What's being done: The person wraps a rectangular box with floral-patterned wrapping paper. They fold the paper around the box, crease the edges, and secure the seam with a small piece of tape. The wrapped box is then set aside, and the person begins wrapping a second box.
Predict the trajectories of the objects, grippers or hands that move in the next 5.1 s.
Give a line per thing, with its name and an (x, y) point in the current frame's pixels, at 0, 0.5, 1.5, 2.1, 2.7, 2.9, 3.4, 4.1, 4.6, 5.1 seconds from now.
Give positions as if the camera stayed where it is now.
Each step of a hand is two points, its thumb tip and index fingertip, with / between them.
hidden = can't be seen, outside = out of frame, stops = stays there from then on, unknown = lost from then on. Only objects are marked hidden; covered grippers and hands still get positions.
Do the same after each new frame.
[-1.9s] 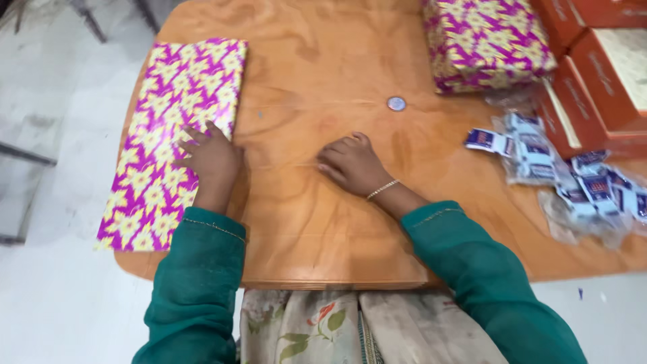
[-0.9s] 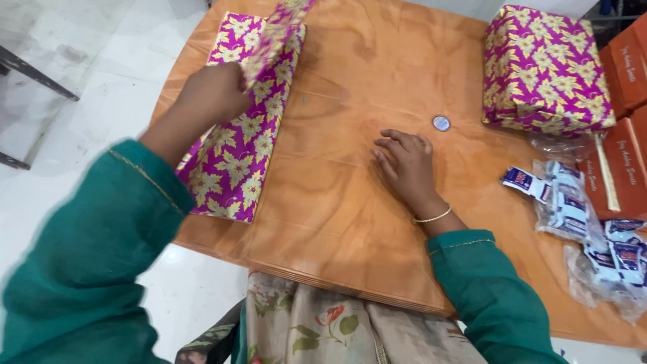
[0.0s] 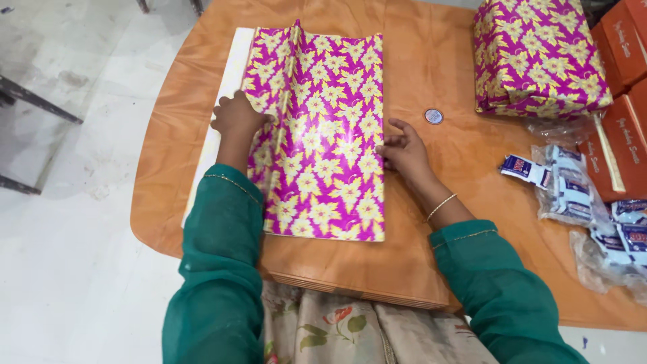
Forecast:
folded stack of floral wrapping paper: (298, 136) (322, 134) (316, 132) (314, 130) (295, 109) (295, 112) (278, 111) (285, 119) (313, 121) (295, 117)
single sheet of floral wrapping paper: hidden hidden (399, 110) (453, 117) (462, 128) (454, 131) (438, 122) (445, 110) stops
left hand: (270, 122)/(239, 102) (299, 107)/(291, 96) (283, 101)/(273, 87) (262, 107)/(249, 91) (367, 143)/(386, 143) (369, 143)/(371, 146) (319, 107)/(331, 108) (336, 131)/(331, 99) (276, 87)/(252, 79) (234, 71)/(250, 58)
right hand: (381, 148)/(393, 123) (343, 183)/(354, 150) (419, 114)/(421, 98) (512, 90)/(514, 80) (524, 81)/(535, 62) (527, 84)/(537, 65) (473, 84)/(502, 61) (353, 140)/(355, 126) (372, 150)/(360, 94) (356, 151)/(337, 91)

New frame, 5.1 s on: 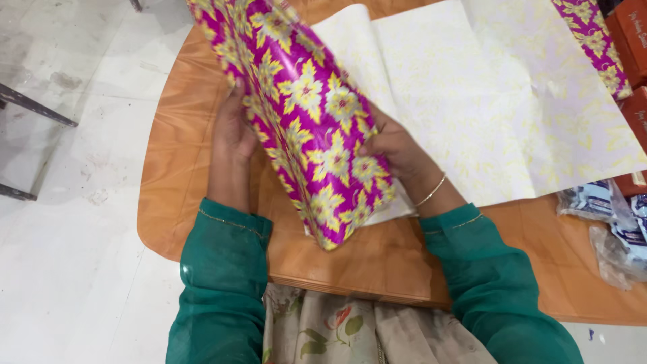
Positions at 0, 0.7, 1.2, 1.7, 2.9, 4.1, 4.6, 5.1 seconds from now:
folded stack of floral wrapping paper: (298, 121) (220, 152) (146, 185) (192, 124) (251, 139) (219, 213) stops
single sheet of floral wrapping paper: (465, 111) (465, 111) (411, 108) (419, 106) (440, 92) (388, 109) (324, 111) (324, 119)
left hand: (235, 78)/(251, 63) (162, 122)/(167, 108) (95, 144)/(81, 114) (171, 37)/(162, 11) (324, 165)/(302, 124) (268, 119)/(255, 93) (163, 129)/(140, 93) (407, 163)/(403, 114)
right hand: (362, 154)/(340, 93) (302, 186)/(294, 155) (296, 221)/(282, 164) (323, 171)/(322, 146) (386, 118)/(384, 101) (374, 121)/(393, 95) (428, 108)/(459, 75) (471, 136)/(489, 113)

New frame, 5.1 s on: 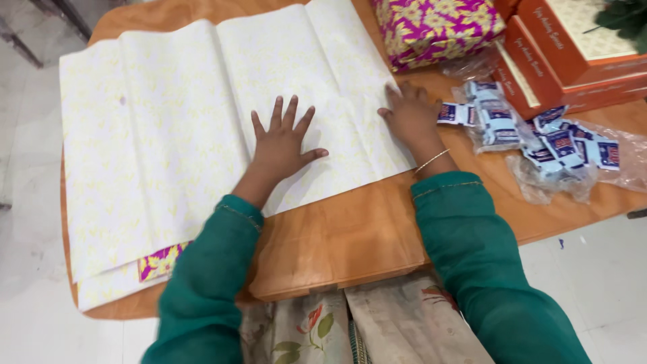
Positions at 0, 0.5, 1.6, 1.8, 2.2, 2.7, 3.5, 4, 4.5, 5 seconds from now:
cream and orange sweets box: (586, 35) (586, 35) outside outside (504, 5) (391, 48) (287, 41) (248, 45) (262, 52) (262, 53)
pink rose with green leaves: (625, 20) (625, 20) (625, 20) (606, 18) (439, 53) (349, 79) (592, 145) stops
box wrapped in floral paper: (440, 25) (440, 25) (440, 25) (440, 25) (440, 25) (440, 25) (440, 25) (440, 25) (412, 1) outside
left hand: (326, 156)/(309, 110) (370, 152)/(352, 106) (373, 155)/(358, 114) (372, 150)/(356, 109) (321, 109)/(350, 96) (319, 109)/(325, 97) (267, 105)/(273, 93) (247, 107)/(250, 99) (256, 108)/(255, 102) (259, 110)/(258, 106)
right hand: (381, 112)/(390, 86) (395, 114)/(402, 96) (532, 80)/(562, 40) (504, 85)/(524, 50) (385, 146)/(379, 121) (346, 118)/(368, 62) (479, 76)/(514, 46) (367, 51)/(356, 61) (397, 31)/(370, 48) (453, 16)/(428, 31)

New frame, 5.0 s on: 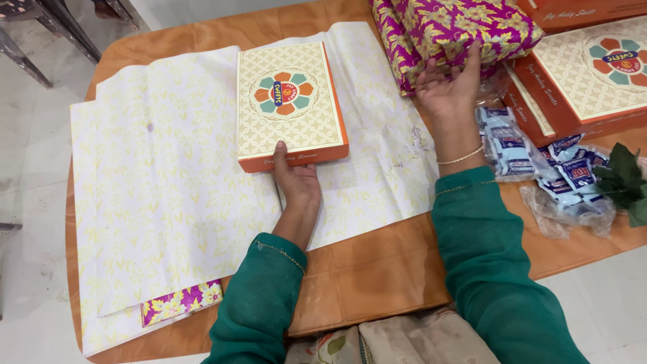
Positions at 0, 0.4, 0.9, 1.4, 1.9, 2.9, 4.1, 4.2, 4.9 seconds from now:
cream and orange sweets box: (289, 101) (305, 104) (326, 104) (323, 101) (321, 113) (304, 130) stops
box wrapped in floral paper: (467, 25) (462, 34) (463, 47) stops
left hand: (281, 143)/(279, 136) (304, 145)/(305, 138) (354, 157)/(346, 152) (202, 189)/(161, 170) (151, 223)/(121, 208) (191, 193)/(156, 168) (125, 233)/(84, 250) (122, 235)/(84, 254) (64, 229)/(52, 234)
right hand: (477, 47)/(450, 59) (431, 75)/(455, 78) (373, 118)/(363, 108) (370, 117)/(362, 109) (365, 121)/(357, 110) (304, 202)/(300, 152) (297, 204)/(286, 174) stops

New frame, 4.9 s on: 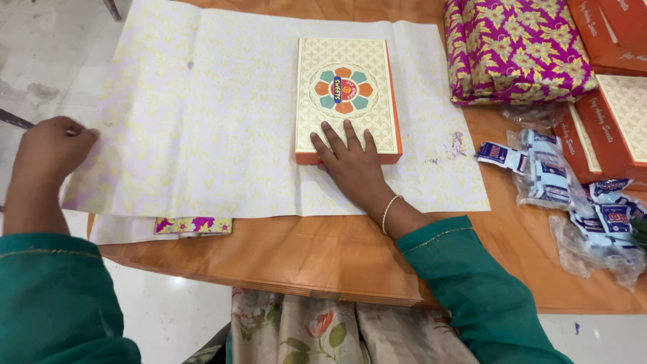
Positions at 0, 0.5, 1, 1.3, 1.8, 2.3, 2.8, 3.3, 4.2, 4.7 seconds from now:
single sheet of floral wrapping paper: (283, 116) (300, 114) (368, 103) (371, 107) (369, 107) (363, 106) (362, 111) (358, 109) (369, 116) (370, 109)
left hand: (101, 135)/(89, 138) (221, 66)/(217, 65) (443, 102)/(435, 103) (430, 128)/(426, 116) (307, 94)/(287, 73) (283, 80)/(284, 83) (289, 94)/(282, 84) (281, 81)/(280, 81) (289, 84)/(281, 83) (293, 86)/(279, 74)
right hand: (320, 168)/(314, 136) (319, 168)/(312, 138) (423, 95)/(409, 86) (459, 78)/(443, 71) (456, 77)/(444, 70) (457, 76)/(438, 72) (453, 76)/(435, 72) (457, 80)/(418, 81) (452, 72)/(420, 76) (455, 66)/(410, 73)

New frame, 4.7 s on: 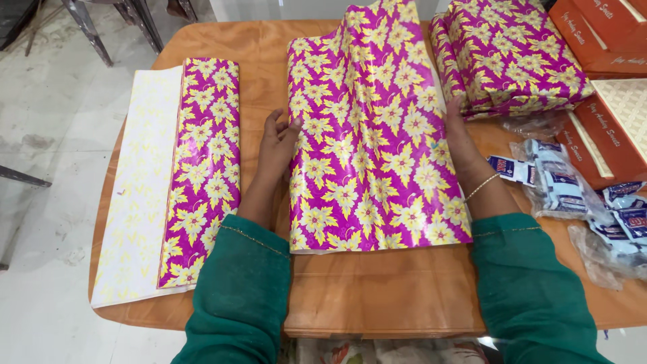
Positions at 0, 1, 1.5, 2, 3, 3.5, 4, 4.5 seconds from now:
single sheet of floral wrapping paper: (372, 136) (315, 151) (311, 154) (319, 153) (319, 153) (313, 154) (325, 151) (325, 151)
cream and orange sweets box: hidden (357, 123) (367, 132) (368, 134) (362, 126) (371, 127) stops
short strip of blue sachets: (513, 171) (513, 171) (513, 171) (513, 171) (513, 171) (513, 171) (519, 161) (578, 152)
left hand: (297, 122)/(281, 111) (168, 120)/(196, 100) (117, 120)/(131, 116) (271, 126)/(246, 94) (392, 194)/(379, 136) (413, 191)/(404, 136) stops
right hand: (459, 96)/(413, 103) (250, 119)/(218, 116) (328, 178)/(331, 146) (316, 204)/(315, 174) (393, 124)/(397, 112) (477, 136)/(494, 128) (539, 173)/(531, 164) (603, 149)/(590, 136)

